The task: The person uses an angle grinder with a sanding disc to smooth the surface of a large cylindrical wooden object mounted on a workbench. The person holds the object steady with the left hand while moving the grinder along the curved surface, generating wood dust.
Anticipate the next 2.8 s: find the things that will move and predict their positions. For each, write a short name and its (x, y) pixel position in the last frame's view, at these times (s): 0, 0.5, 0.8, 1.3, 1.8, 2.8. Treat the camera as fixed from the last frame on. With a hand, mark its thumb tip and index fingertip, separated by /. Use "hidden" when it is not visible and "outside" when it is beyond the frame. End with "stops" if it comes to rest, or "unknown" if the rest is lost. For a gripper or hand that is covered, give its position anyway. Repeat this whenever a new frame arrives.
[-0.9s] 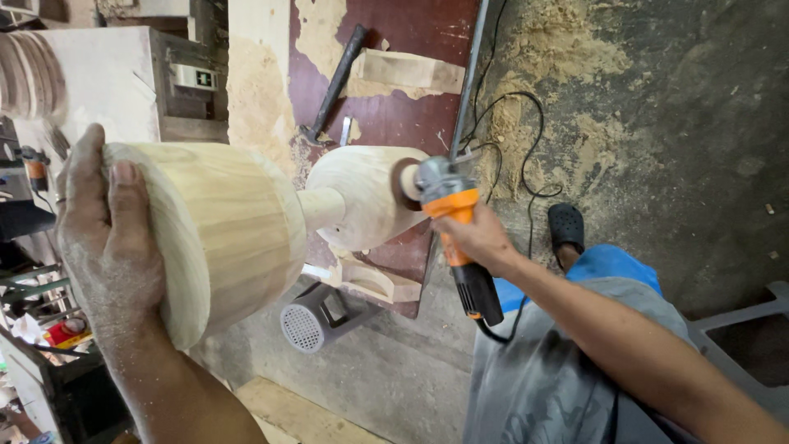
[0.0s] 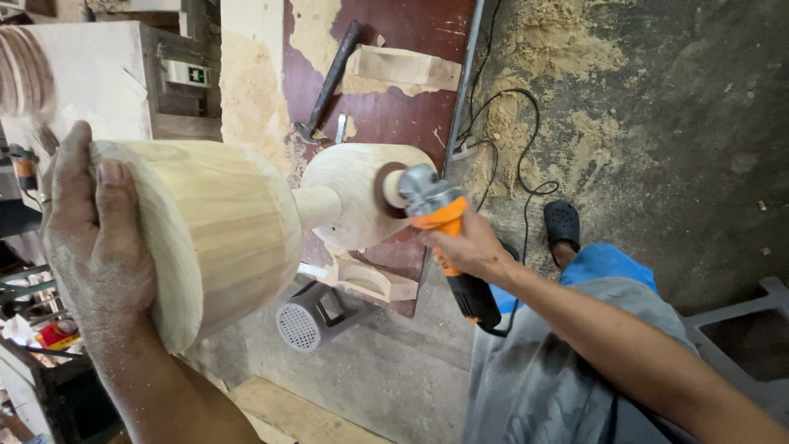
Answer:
orange and black angle grinder: (446, 237) (456, 224) (452, 217) (458, 199) (424, 228) (422, 237)
left hand: (113, 160)/(78, 126) (113, 160)/(78, 125) (113, 160)/(78, 127) (119, 164)/(88, 126) (94, 145)/(56, 110) (97, 157)/(53, 106)
right hand: (427, 236)/(429, 215) (436, 216)/(438, 209) (433, 207)/(431, 195) (441, 192)/(443, 187) (403, 227)/(412, 194) (403, 241)/(426, 212)

